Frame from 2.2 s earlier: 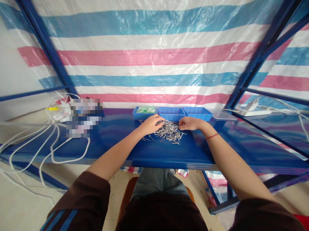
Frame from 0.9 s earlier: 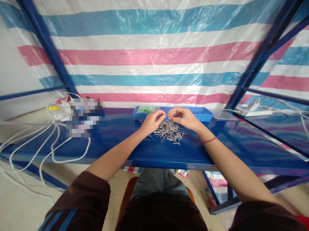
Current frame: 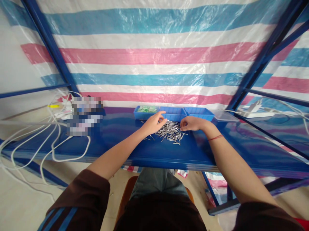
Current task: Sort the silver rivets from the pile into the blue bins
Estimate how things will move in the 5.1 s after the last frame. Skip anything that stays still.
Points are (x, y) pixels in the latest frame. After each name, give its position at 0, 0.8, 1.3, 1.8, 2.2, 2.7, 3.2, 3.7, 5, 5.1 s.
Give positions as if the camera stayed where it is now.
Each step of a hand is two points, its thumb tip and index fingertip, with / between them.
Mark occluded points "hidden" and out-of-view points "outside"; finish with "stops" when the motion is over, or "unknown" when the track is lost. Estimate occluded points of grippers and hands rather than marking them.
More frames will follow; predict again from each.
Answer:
pile of silver rivets: (170, 132) (170, 132) (170, 132) (170, 132) (170, 132) (170, 132) (170, 132) (170, 132) (165, 129) (165, 127)
silver rivet: hidden (170, 121) (166, 114) hidden hidden hidden hidden hidden hidden hidden
silver rivet: hidden hidden hidden hidden hidden (173, 121) (167, 116) (166, 114) hidden hidden
left hand: (166, 120)/(166, 113) (169, 122)/(168, 122) (165, 115)/(165, 117) (166, 118)/(167, 115) (166, 120)/(167, 117) (167, 122)/(168, 119) (167, 118)/(166, 118) (164, 115)/(165, 114) (175, 143)/(176, 136) (176, 139)/(176, 136)
right hand: (182, 130)/(181, 130) (170, 123)/(171, 124) (167, 117)/(167, 116) (180, 109)/(178, 107) (182, 126)/(178, 126) (174, 121)/(174, 123) (167, 117)/(166, 121) (167, 116)/(167, 115) (180, 133)/(178, 132) (182, 131)/(179, 132)

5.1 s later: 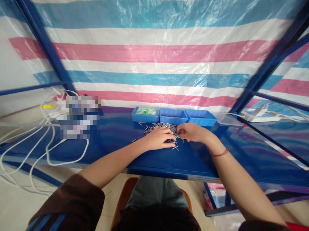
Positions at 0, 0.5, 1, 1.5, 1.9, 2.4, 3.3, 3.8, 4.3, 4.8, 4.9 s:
silver rivet: hidden hidden hidden hidden hidden (174, 130) (166, 121) hidden hidden hidden hidden
left hand: (175, 146)/(176, 142) (178, 149)/(177, 143) (175, 140)/(174, 141) (161, 124)/(166, 125) (161, 126)/(163, 123) (166, 129)/(167, 126) (165, 122)/(165, 122) (164, 129)/(164, 126) (165, 126)/(165, 124) (164, 120)/(164, 118) (163, 120)/(164, 118)
right hand: (182, 136)/(179, 138) (178, 135)/(175, 135) (178, 134)/(173, 134) (176, 126)/(172, 126) (172, 127)/(170, 126) (173, 132)/(174, 134) (167, 121)/(165, 122) (173, 120)/(171, 119) (166, 124)/(164, 126) (165, 121)/(165, 122) (165, 120)/(167, 119)

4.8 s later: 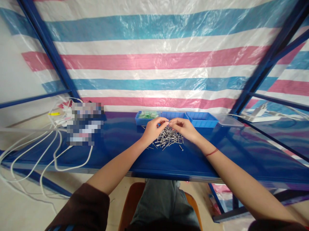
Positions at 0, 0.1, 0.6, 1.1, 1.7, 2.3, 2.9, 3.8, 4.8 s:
silver rivet: (169, 122) (170, 121) (175, 113) hidden hidden hidden hidden hidden hidden
silver rivet: hidden hidden hidden hidden (173, 128) (170, 122) (174, 114) hidden hidden
silver rivet: hidden hidden hidden hidden hidden hidden hidden (169, 125) (175, 115)
left hand: (168, 124)/(168, 122) (167, 123)/(168, 122) (166, 123)/(167, 119) (166, 127)/(169, 128) (169, 128)/(171, 128) (170, 126)/(170, 125) (165, 123)/(165, 119) (167, 128)/(168, 125) (166, 123)/(167, 118)
right hand: (169, 124)/(169, 125) (169, 123)/(170, 122) (176, 114)/(178, 118) (179, 128)/(183, 131) (175, 130)/(176, 132) (171, 123)/(171, 124) (176, 115)/(174, 119) (169, 126)/(169, 129) (176, 115)/(177, 118)

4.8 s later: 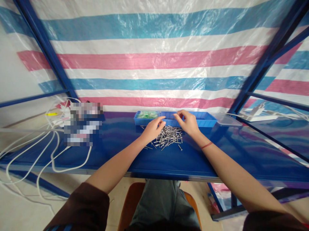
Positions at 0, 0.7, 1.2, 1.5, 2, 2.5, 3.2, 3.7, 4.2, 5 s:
silver rivet: hidden (166, 129) (166, 123) (166, 123) (167, 123) hidden hidden hidden hidden hidden
left hand: (165, 123)/(166, 118) (165, 129)/(165, 130) (166, 125)/(168, 125) (167, 126)/(168, 128) (166, 124)/(165, 124) (163, 125)/(165, 124) (168, 131)/(168, 126) (165, 122)/(166, 121) (166, 124)/(167, 125) (163, 126)/(165, 122)
right hand: (175, 115)/(176, 118) (167, 130)/(166, 132) (167, 124)/(166, 124) (166, 123)/(167, 125) (168, 123)/(166, 125) (172, 124)/(171, 125) (170, 125)/(170, 123) (168, 123)/(168, 124) (169, 126)/(171, 129) (170, 132)/(170, 134)

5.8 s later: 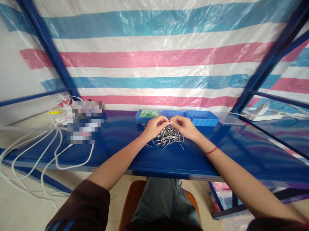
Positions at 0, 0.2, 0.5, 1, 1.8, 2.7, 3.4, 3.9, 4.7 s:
left hand: (168, 123)/(168, 122) (167, 121)/(167, 121) (167, 122)/(168, 123) (164, 123)/(165, 116) (166, 123)/(168, 122) (167, 122)/(167, 118) (166, 126)/(168, 124) (169, 128)/(169, 129) (169, 124)/(169, 124)
right hand: (169, 123)/(169, 123) (169, 123)/(168, 125) (169, 123)/(173, 128) (177, 118)/(177, 118) (170, 122)/(170, 119) (172, 118)/(171, 121) (176, 135)/(171, 136) (174, 126)/(172, 128) (171, 122)/(170, 122)

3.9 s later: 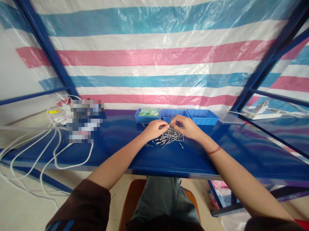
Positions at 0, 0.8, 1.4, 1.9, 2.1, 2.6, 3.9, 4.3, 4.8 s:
silver rivet: (170, 124) (169, 120) (174, 111) hidden hidden hidden hidden hidden hidden
silver rivet: hidden hidden hidden hidden (163, 126) (166, 123) (168, 118) hidden hidden
left hand: (169, 127)/(169, 128) (169, 123)/(168, 123) (165, 122)/(165, 115) (158, 123)/(164, 121) (157, 123)/(164, 120) (158, 124)/(165, 120) (166, 120)/(168, 120) (161, 124)/(163, 124) (161, 122)/(160, 124)
right hand: (173, 125)/(172, 127) (170, 120)/(170, 121) (175, 113)/(174, 116) (166, 130)/(163, 130) (167, 130)/(163, 128) (168, 125)/(167, 124) (169, 119)/(170, 119) (177, 115)/(176, 112) (170, 122)/(168, 122)

